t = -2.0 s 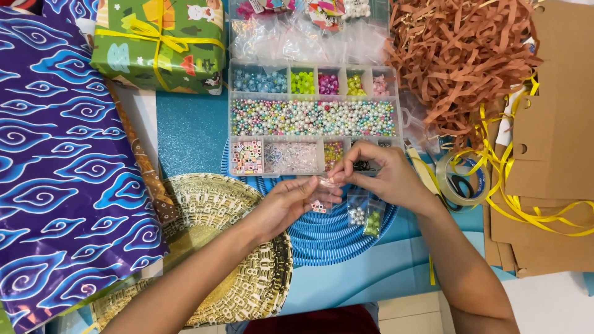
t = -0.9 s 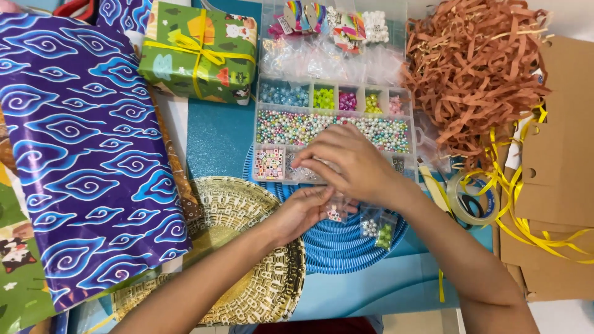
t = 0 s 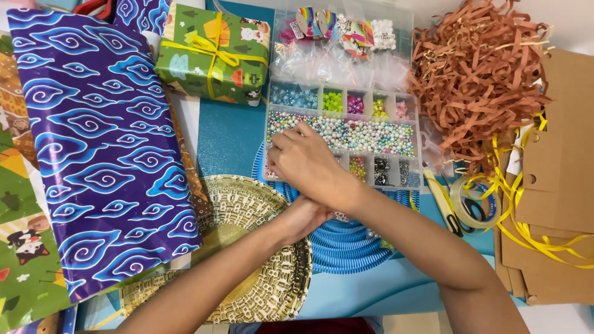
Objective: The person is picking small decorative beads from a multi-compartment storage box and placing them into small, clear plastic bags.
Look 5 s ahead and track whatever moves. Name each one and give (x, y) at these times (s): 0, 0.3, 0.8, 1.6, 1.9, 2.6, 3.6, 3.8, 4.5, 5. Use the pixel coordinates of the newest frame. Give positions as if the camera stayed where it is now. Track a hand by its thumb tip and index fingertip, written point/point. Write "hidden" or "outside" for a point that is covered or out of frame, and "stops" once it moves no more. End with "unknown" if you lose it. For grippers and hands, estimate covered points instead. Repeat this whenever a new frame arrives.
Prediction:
small clear bag of white cube beads: (341, 215) (344, 209) (345, 206) (355, 191) (357, 192) (351, 214) (344, 211) (344, 211) (343, 211) (348, 207)
left hand: (341, 194)/(351, 188) (347, 187)/(360, 188) (343, 187)/(362, 195) (345, 186)/(364, 197) (354, 208)/(363, 200) (340, 185)/(359, 197) (331, 202)/(340, 193) (332, 203)/(341, 195) (334, 196)/(345, 192) (347, 192)/(364, 194)
right hand: (267, 166)/(277, 162) (295, 168)/(301, 163) (361, 186)/(359, 179) (366, 183)/(367, 177) (370, 177)/(371, 178) (362, 196)/(364, 196) (281, 151)/(288, 156) (280, 154)/(285, 162) (289, 166)/(293, 164) (362, 187)/(356, 182)

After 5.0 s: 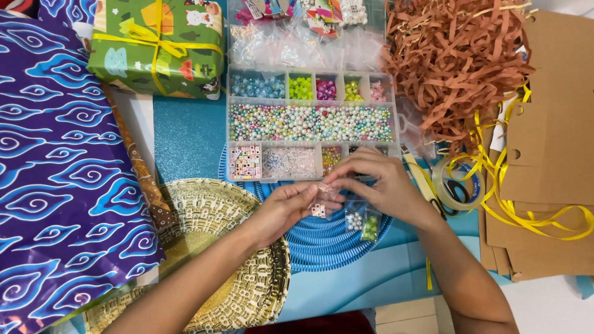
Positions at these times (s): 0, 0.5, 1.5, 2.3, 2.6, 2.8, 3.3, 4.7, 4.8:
small clear bag of white cube beads: (321, 202) (321, 203) (315, 209) (323, 208) (322, 207) (320, 208) (320, 206) (356, 201) (353, 208)
left hand: (319, 186)/(339, 186) (319, 185)/(338, 188) (321, 188)/(336, 196) (319, 195)/(329, 179) (314, 196)/(324, 181) (313, 196)/(321, 177) (315, 198)/(326, 181) (333, 206)/(345, 197) (333, 221)/(344, 202)
right hand: (332, 181)/(326, 177) (333, 184)/(328, 181) (254, 158)/(262, 157) (237, 144)/(242, 145) (234, 141)/(242, 147) (233, 145)/(239, 150) (242, 154)/(245, 145) (363, 202)/(367, 191) (360, 206)/(366, 191)

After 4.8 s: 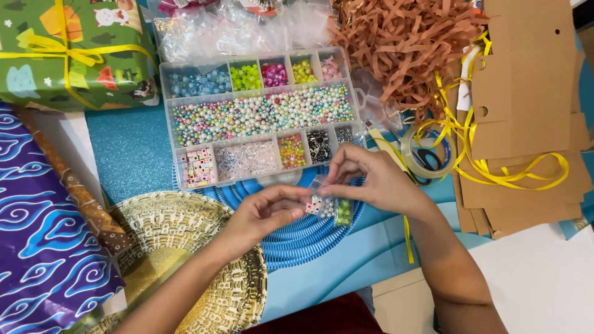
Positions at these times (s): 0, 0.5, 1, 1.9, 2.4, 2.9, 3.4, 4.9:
small clear bag of white cube beads: (316, 198) (326, 203) (320, 216) (312, 220) stops
small clear plastic zip bag: hidden hidden hidden hidden hidden (274, 31) (291, 203) (296, 207)
left hand: (299, 214)/(309, 192) (295, 207)/(305, 193) (303, 213)/(310, 199) (306, 209)/(313, 202) (302, 214)/(310, 206) (297, 206)/(301, 198) (311, 231)/(300, 180) (304, 225)/(298, 199)
right hand: (324, 194)/(328, 177) (331, 199)/(320, 182) (324, 201)/(321, 186) (295, 138)/(295, 129) (239, 31)/(256, 25) (268, 43)/(268, 28) (306, 200)/(300, 197) (302, 215)/(302, 204)

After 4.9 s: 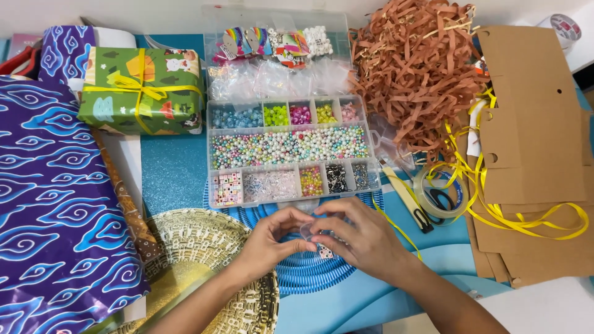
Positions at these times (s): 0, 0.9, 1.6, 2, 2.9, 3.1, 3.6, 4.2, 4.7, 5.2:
left hand: (316, 250)/(312, 226) (304, 223)/(324, 221) (294, 215)/(320, 215) stops
right hand: (315, 239)/(316, 228) (325, 210)/(328, 205) (394, 161)/(396, 159) (369, 150)/(362, 147) (347, 155)/(348, 148) (323, 149)/(322, 142) (316, 148)/(314, 144) (260, 152)/(229, 145) (287, 151)/(281, 146) (272, 154)/(258, 150)

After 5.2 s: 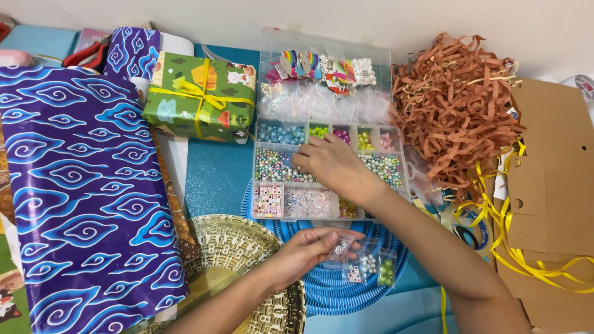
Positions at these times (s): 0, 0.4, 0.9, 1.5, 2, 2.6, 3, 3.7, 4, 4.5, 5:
left hand: (339, 236)/(360, 236) (340, 235)/(360, 235) (340, 236)/(359, 237) (339, 237)/(359, 236) (340, 236)/(360, 237) (340, 237)/(360, 236) (339, 236)/(359, 240) (336, 233)/(356, 235) stops
right hand: (310, 171)/(298, 166) (352, 175)/(346, 171) (344, 181)/(339, 179) (299, 154)/(268, 161) (325, 167)/(323, 166) (324, 174)/(320, 170) (326, 167)/(327, 169) (355, 225)/(346, 224) (351, 227)/(345, 226) (346, 237)/(343, 227) (350, 203)/(341, 203)

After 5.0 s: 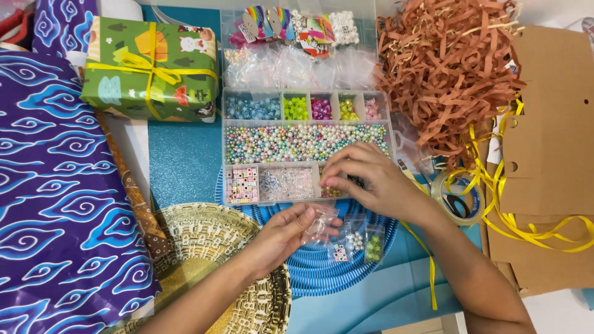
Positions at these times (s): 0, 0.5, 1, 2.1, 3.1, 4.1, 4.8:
right hand: (330, 184)/(321, 184) (265, 157)/(263, 150) (268, 154)/(266, 149) (317, 138)/(317, 132) (338, 209)/(331, 207) (330, 226)/(332, 221) (348, 147)/(344, 138)

